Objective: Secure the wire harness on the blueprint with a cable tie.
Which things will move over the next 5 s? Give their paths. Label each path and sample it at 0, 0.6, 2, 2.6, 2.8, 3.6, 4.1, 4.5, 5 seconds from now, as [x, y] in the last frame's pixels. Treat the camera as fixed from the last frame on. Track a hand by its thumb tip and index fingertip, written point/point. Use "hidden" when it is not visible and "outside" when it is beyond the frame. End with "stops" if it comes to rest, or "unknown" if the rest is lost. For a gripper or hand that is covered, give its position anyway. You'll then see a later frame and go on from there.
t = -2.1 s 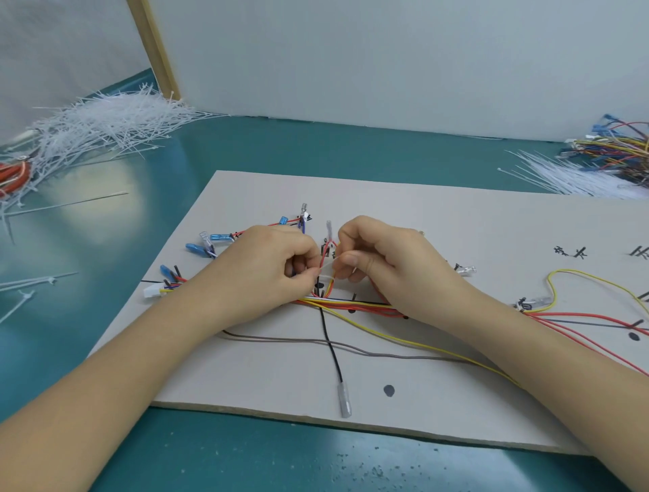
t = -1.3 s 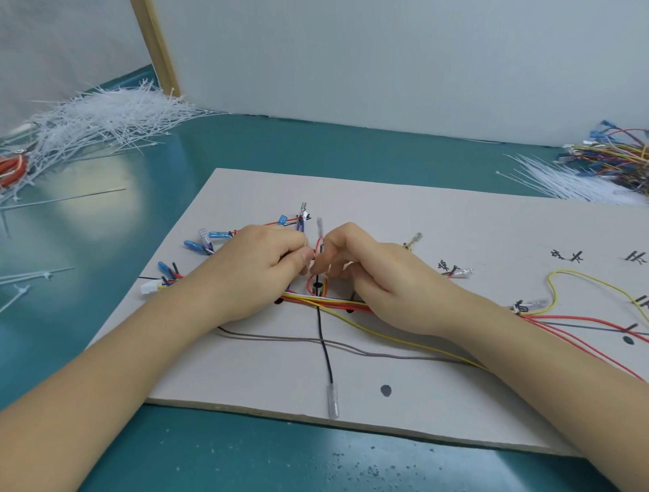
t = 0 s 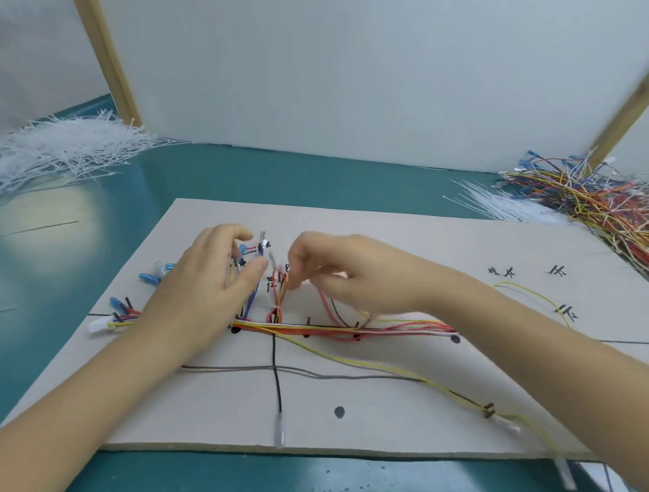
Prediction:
white cable tie: hidden hidden [329, 281] [351, 257] [321, 289] [347, 238] [339, 273] [336, 282] [324, 288]
left hand: [259, 248]/[256, 242] [257, 259]/[263, 218] [309, 340]/[277, 349] [313, 352]/[267, 362] [306, 334]/[277, 343] [303, 331]/[286, 344] [302, 330]/[289, 344] stops
right hand: [322, 274]/[294, 278] [482, 207]/[475, 203] [334, 258]/[333, 251] [360, 235]/[346, 221] [335, 263]/[322, 249] [347, 239]/[340, 238] [320, 290]/[326, 290] [321, 280]/[332, 293] [315, 290]/[321, 302]

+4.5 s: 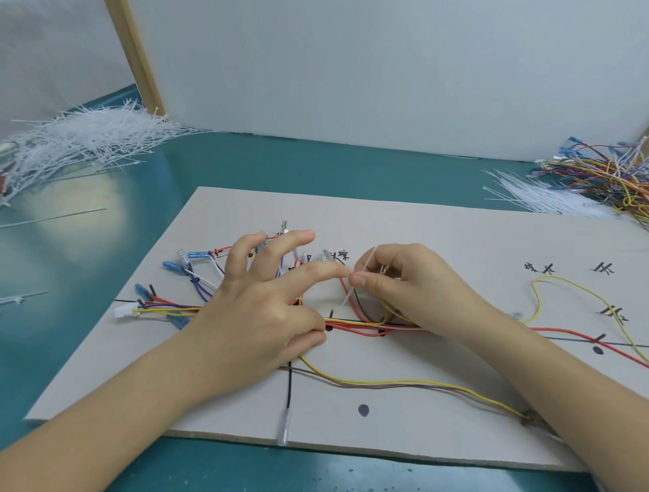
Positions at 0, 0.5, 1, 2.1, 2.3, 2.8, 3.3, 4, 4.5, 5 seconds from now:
white cable tie: [360, 275] [348, 281] [347, 288] [339, 296] [338, 298] [336, 301] [338, 298] [342, 297] [351, 303] [371, 293]
left hand: [325, 324]/[311, 335] [329, 325]/[313, 335] [328, 325]/[312, 333] [348, 303]/[333, 299] [346, 301]/[329, 300] [338, 302]/[331, 302] [346, 296]/[338, 294] [343, 304]/[337, 312] [336, 318]/[331, 320] [340, 306]/[333, 309]
right hand: [344, 273]/[356, 287] [338, 283]/[344, 295] [330, 303]/[329, 308] [330, 295]/[327, 304] [327, 298]/[325, 305] [328, 302]/[322, 314] [335, 289]/[343, 299] [349, 269]/[345, 278] [359, 259]/[355, 274] [444, 199]/[437, 207]

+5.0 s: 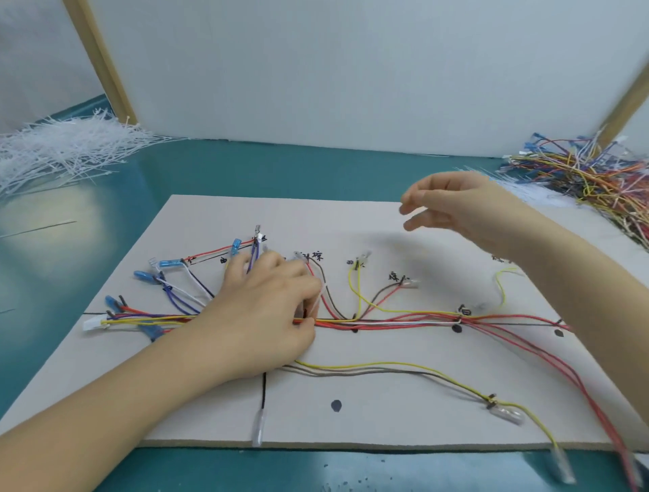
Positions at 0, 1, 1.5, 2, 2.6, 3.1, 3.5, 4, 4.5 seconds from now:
white cable tie: hidden hidden [411, 172] [383, 250] [358, 275] [354, 283] [358, 290] [357, 281] [359, 283]
left hand: [314, 306]/[307, 309] [339, 290]/[354, 236] [335, 292]/[357, 247] [347, 318]/[354, 323] [353, 318]/[343, 327] [344, 325]/[347, 325] [350, 325]/[351, 323] [348, 313]/[338, 329] [341, 312]/[335, 333]
right hand: [410, 197]/[404, 205] [504, 175]/[495, 174] [396, 196]/[400, 178] [375, 251]/[377, 246] [354, 275]/[348, 280] [350, 298]/[348, 292] [347, 300]/[347, 301] [351, 289]/[346, 300] [348, 295]/[349, 300]

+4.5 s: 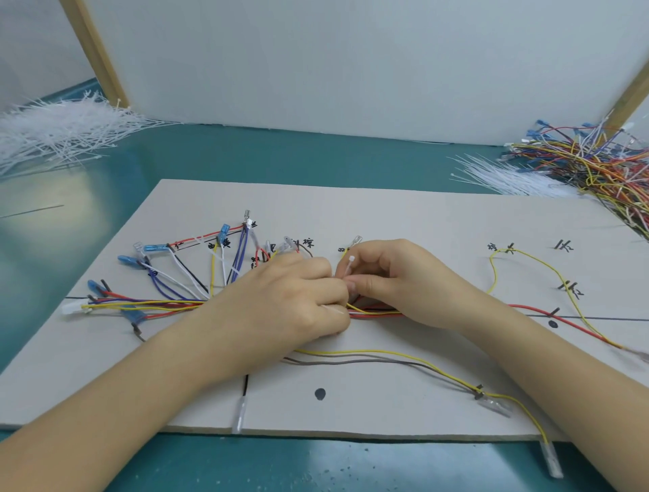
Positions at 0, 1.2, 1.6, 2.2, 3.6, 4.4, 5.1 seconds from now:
white cable tie: [348, 270] [341, 284] [343, 284] [344, 284] [343, 291] [352, 288] [347, 278]
left hand: [329, 300]/[322, 321] [344, 293]/[346, 292] [342, 296]/[349, 296] [339, 293]/[347, 294] [340, 289]/[344, 301] [343, 300]/[336, 311] [328, 270]/[339, 204]
right hand: [337, 283]/[337, 287] [339, 285]/[340, 291] [340, 284]/[338, 291] [341, 287]/[340, 303] [345, 273]/[349, 273] [359, 254]/[362, 255] [508, 178]/[495, 175]

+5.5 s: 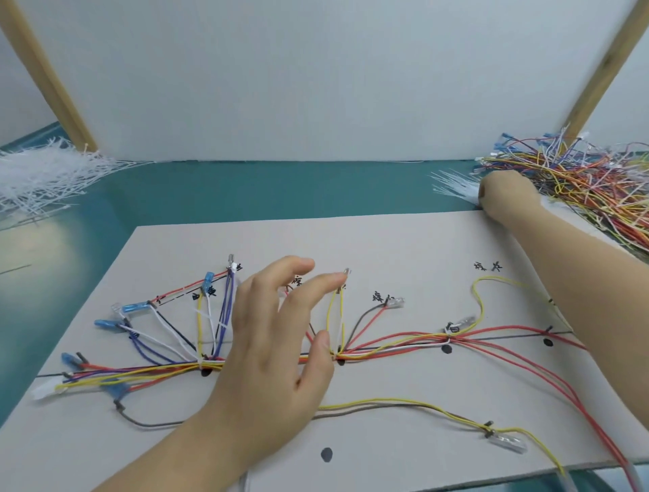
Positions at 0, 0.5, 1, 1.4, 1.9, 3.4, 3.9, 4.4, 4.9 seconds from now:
white cable tie: hidden [458, 192] [486, 252] [449, 280] [439, 281] [433, 287] [439, 289] [430, 288] [433, 293]
left hand: [322, 328]/[340, 271] [374, 346]/[394, 341] [421, 326]/[419, 324] [440, 333]/[437, 329] [436, 331]/[444, 331] [437, 336]/[445, 334] [436, 334]/[444, 335] [435, 332]/[442, 334] [418, 339]/[434, 342]
right hand: [499, 197]/[491, 194] [462, 193]/[455, 183] [480, 238]/[473, 235] [451, 257]/[443, 247] [428, 280]/[429, 275] [417, 295]/[430, 298] [423, 291]/[415, 300] [424, 305]/[415, 300] [423, 308]/[424, 313]

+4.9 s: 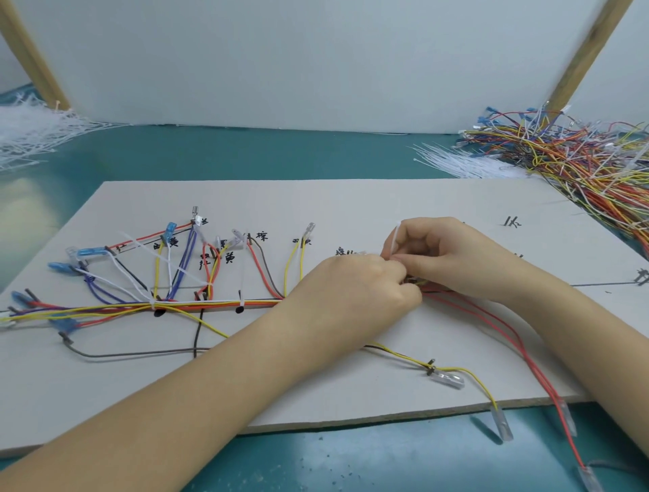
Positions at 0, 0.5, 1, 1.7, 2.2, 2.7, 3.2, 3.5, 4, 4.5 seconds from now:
white cable tie: [392, 246] [392, 241] [392, 241] [392, 264] [392, 267] [396, 267] [408, 261] [408, 265] [409, 253] [409, 253]
left hand: [373, 288]/[390, 293] [384, 289]/[386, 311] [389, 285]/[392, 298] [397, 260]/[385, 253] [394, 257]/[386, 253] [398, 254]/[407, 258] [405, 280]/[402, 293] [405, 280]/[399, 292] [408, 274]/[400, 273] [408, 269]/[407, 243]
right hand: [384, 262]/[382, 265] [387, 251]/[388, 253] [382, 255]/[383, 257] [391, 257]/[388, 256] [393, 260]/[387, 264] [399, 257]/[400, 258] [415, 226]/[417, 230] [400, 230]/[405, 231] [464, 161]/[457, 160] [474, 167]/[470, 161]

